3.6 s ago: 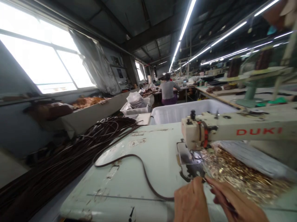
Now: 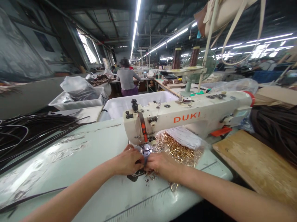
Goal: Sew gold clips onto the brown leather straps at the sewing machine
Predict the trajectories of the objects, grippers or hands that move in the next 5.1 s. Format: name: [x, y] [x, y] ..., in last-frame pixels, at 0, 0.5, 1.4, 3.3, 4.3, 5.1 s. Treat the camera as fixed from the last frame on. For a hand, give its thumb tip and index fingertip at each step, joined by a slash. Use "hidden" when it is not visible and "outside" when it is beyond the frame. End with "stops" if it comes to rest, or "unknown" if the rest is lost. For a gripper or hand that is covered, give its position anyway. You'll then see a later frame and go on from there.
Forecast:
brown leather strap with gold clip: [46, 192] [94, 171] [93, 146] [77, 150] [82, 149] [84, 149]
left hand: [141, 165]/[141, 167] [140, 174]/[145, 173] [139, 155]/[145, 153] [138, 149]/[144, 148] [140, 149]/[142, 150] [140, 149]/[142, 150]
right hand: [148, 170]/[148, 172] [149, 169]/[149, 172] [148, 156]/[147, 156] [148, 161]/[143, 152] [150, 148]/[153, 149] [150, 148]/[152, 149]

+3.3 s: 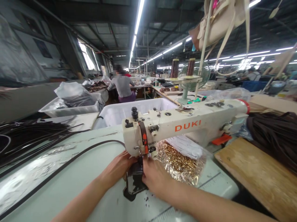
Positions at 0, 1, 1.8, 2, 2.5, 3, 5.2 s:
brown leather strap with gold clip: [65, 165] [72, 164] [74, 164] [76, 165] [144, 201] [143, 202] hidden
left hand: [136, 161]/[143, 159] [138, 161]/[140, 161] [138, 160]/[140, 161] [138, 163]/[139, 163] [138, 168]/[137, 167] [135, 165]/[136, 170] unknown
right hand: [147, 175]/[141, 164] [149, 160]/[152, 160] [149, 159]/[152, 160] [148, 163]/[151, 159] [145, 165]/[149, 158] [146, 167]/[143, 162] unknown

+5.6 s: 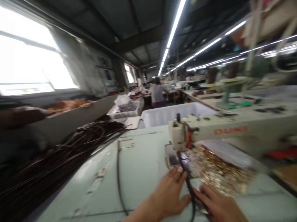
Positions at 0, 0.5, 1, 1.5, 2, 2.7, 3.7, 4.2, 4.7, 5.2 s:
brown leather strap with gold clip: [191, 191] [194, 190] [194, 192] [196, 197] [196, 201] [195, 194] [190, 192] [181, 167] [192, 194] [192, 182]
small thread snips: hidden hidden [203, 208] [206, 213] [208, 214] [207, 214] hidden hidden hidden [207, 214]
left hand: [194, 202]/[189, 175] [190, 195]/[192, 174] unknown
right hand: [207, 201]/[192, 192] [205, 204]/[199, 195] [205, 204]/[198, 193] [213, 209]/[196, 193] [215, 211]/[195, 192] [212, 209]/[197, 195] unknown

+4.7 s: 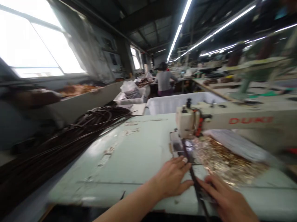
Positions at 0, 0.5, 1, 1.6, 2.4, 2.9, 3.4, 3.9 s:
brown leather strap with gold clip: [194, 178] [194, 167] [192, 155] [188, 144] [184, 141] [166, 127] [168, 124] [169, 130]
small thread snips: hidden [207, 195] [228, 192] [227, 174] stops
left hand: [197, 186]/[195, 166] [192, 176]/[196, 164] [192, 167]/[195, 163] [186, 147]/[189, 148] [184, 143]/[186, 143] [176, 148]/[184, 143] [178, 144]/[185, 144] [183, 161]/[188, 146]

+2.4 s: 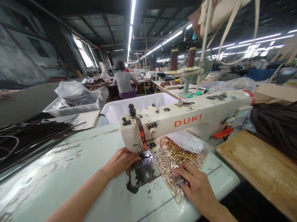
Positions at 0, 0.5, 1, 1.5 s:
brown leather strap with gold clip: [139, 155] [116, 142] [117, 139] [118, 147]
left hand: [139, 158]/[142, 157] [130, 168]/[141, 156] [132, 162]/[142, 158] [138, 185]/[144, 160]

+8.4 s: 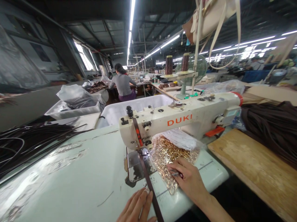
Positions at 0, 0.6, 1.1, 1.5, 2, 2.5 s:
brown leather strap with gold clip: [148, 182] [148, 181] [145, 170] [143, 162] [140, 154] [140, 154]
left hand: [155, 217]/[152, 194] [152, 205]/[150, 188] [144, 185]/[149, 180] [141, 171]/[145, 169] [136, 158]/[141, 156] [138, 154]/[138, 158]

